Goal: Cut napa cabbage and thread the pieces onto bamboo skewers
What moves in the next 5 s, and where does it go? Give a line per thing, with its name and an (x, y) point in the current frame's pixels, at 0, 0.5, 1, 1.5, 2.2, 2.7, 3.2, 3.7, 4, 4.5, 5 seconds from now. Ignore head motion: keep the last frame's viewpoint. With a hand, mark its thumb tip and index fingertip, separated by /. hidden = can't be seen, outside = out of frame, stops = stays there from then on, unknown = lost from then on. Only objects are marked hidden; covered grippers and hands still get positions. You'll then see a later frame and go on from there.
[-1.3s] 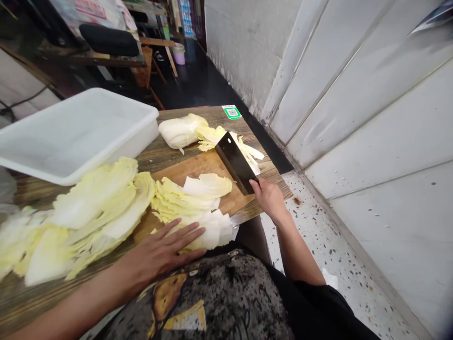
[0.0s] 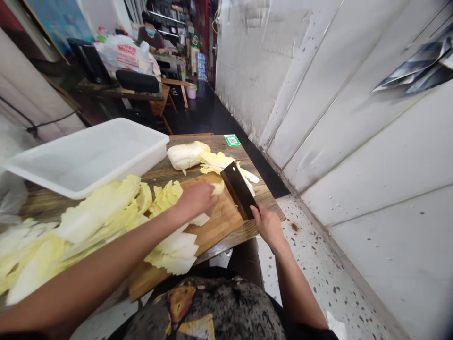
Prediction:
cleaver with dark blade: (239, 189) (244, 190) (241, 182) (208, 185) (204, 188) (217, 178) (217, 184) (223, 180) (246, 172) (242, 177) (223, 182)
small yellow napa cabbage leaf: (214, 189) (218, 177) (214, 188) (205, 199) (206, 204) (210, 205) stops
long pale napa cabbage leaf: (98, 208) (98, 208) (98, 208) (98, 208) (98, 208) (98, 208) (98, 198) (140, 160) (225, 181) (224, 187) (213, 194)
left hand: (219, 196)/(213, 198) (221, 182)/(220, 178) (216, 204)/(213, 200) (203, 212)/(205, 214) (210, 215)/(208, 210) (198, 209)/(202, 203) (121, 203)/(116, 198) (133, 175)/(123, 173) (216, 187)/(216, 189) (223, 184)/(221, 171) (215, 206)/(217, 208)
right hand: (252, 207)/(255, 215) (256, 208)/(256, 216) (254, 203)/(257, 211) (227, 198)/(234, 201) (223, 200)/(228, 203) (232, 186)/(240, 189) (233, 195)/(239, 198) (237, 194)/(242, 199) (256, 193)/(257, 200) (256, 197)/(258, 205) (243, 194)/(249, 198)

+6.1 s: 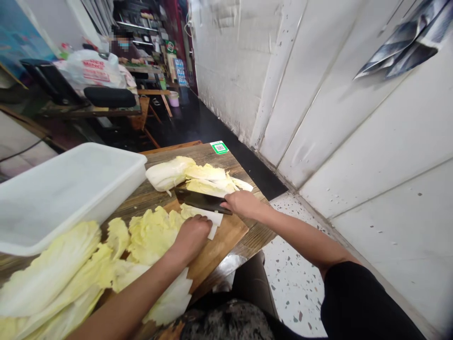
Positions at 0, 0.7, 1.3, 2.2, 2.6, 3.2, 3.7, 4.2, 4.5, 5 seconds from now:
cleaver with dark blade: (200, 200) (214, 199) (219, 194) (225, 189) (228, 180) (198, 199) stops
long pale napa cabbage leaf: (203, 217) (200, 248) stops
broad pale napa cabbage leaf: (51, 267) (51, 267) (66, 248) (212, 202) (211, 196) (200, 211) (200, 213) stops
left hand: (205, 229)/(207, 231) (174, 269)/(180, 270) (68, 259)/(62, 245) (219, 195)/(216, 191) (213, 217)/(213, 210) (203, 234)/(201, 227) stops
right hand: (221, 204)/(228, 203) (232, 206)/(240, 208) (237, 205)/(243, 208) (240, 206)/(244, 210) (244, 199)/(249, 204) (223, 206)/(231, 206) (219, 208)/(226, 207) stops

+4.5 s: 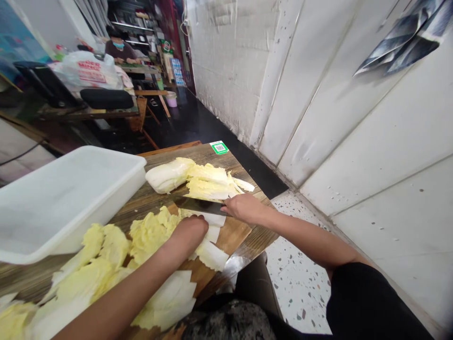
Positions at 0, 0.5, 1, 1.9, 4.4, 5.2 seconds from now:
cleaver with dark blade: (198, 205) (200, 202) (202, 189) (215, 194) (194, 196) (186, 196)
left hand: (204, 235)/(201, 228) (204, 235)/(201, 228) (208, 233)/(206, 224) (117, 280)/(130, 247) unknown
right hand: (222, 210)/(228, 208) (222, 207)/(229, 205) (220, 195)/(229, 195) (233, 204)/(241, 205) (217, 204)/(226, 204) (206, 202)/(213, 203)

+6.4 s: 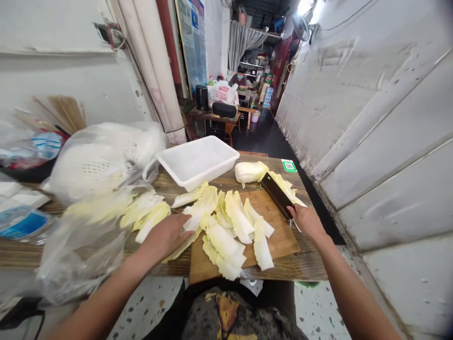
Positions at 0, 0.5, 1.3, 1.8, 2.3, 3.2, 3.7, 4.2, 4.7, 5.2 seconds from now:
cleaver with dark blade: (276, 195) (277, 195) (277, 194) (288, 194) (269, 191) (263, 197) (254, 192) (276, 192) (276, 197) (277, 197)
yellow-tipped napa cabbage leaf: (199, 209) (202, 205) (256, 173) (256, 197) (255, 199) (256, 212) (255, 216) (254, 221) (253, 228) (253, 228)
left hand: (191, 227)/(189, 217) (193, 223)/(192, 229) (263, 190)/(259, 184) (259, 210)/(260, 203) (256, 212)/(256, 206) (260, 227)/(262, 220) unknown
right hand: (289, 208)/(294, 212) (288, 209)/(293, 213) (289, 209)/(292, 215) (299, 214)/(301, 220) (282, 210)/(286, 215) (278, 210)/(282, 214) (269, 206)/(273, 210) (288, 203)/(293, 208) (289, 211)/(294, 215) (289, 212)/(295, 217)

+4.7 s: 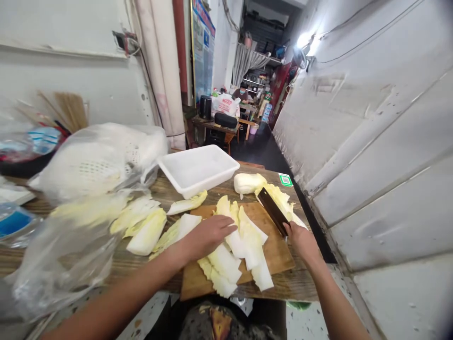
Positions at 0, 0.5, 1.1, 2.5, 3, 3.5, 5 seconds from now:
cleaver with dark blade: (273, 210) (274, 210) (275, 209) (263, 208) (270, 202) (266, 208) (281, 241)
wide white napa cabbage leaf: (177, 233) (183, 226) (241, 195) (256, 223) (257, 223) (259, 223) hidden
narrow curled napa cabbage leaf: (188, 203) (188, 203) (188, 203) (188, 203) (188, 203) (188, 203) (271, 219)
left hand: (222, 229)/(232, 228) (188, 236)/(185, 241) (244, 197)/(237, 204) (256, 229)/(258, 224) unknown
right hand: (285, 225)/(290, 229) (285, 226)/(290, 231) (287, 226)/(290, 232) (274, 222)/(277, 227) (281, 212)/(284, 216) (280, 223)/(284, 228) (322, 277)/(318, 282)

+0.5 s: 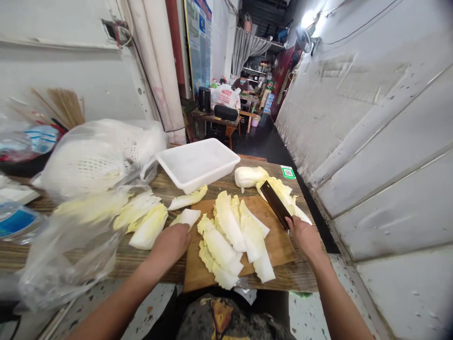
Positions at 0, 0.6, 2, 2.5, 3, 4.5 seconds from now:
cleaver with dark blade: (276, 204) (277, 202) (264, 201) (271, 195) (268, 202) (282, 235)
wide white napa cabbage leaf: (184, 221) (241, 189) (258, 216) (258, 217) (259, 217) hidden
narrow curled napa cabbage leaf: (188, 198) (188, 198) (188, 198) (188, 198) (188, 198) (273, 213)
left hand: (189, 231)/(187, 235) (244, 191)/(237, 198) (258, 223)/(260, 217) unknown
right hand: (288, 219)/(293, 225) (289, 220)/(292, 225) (275, 216)/(279, 220) (283, 206)/(286, 209) (282, 217)/(287, 221) (324, 272)/(321, 276)

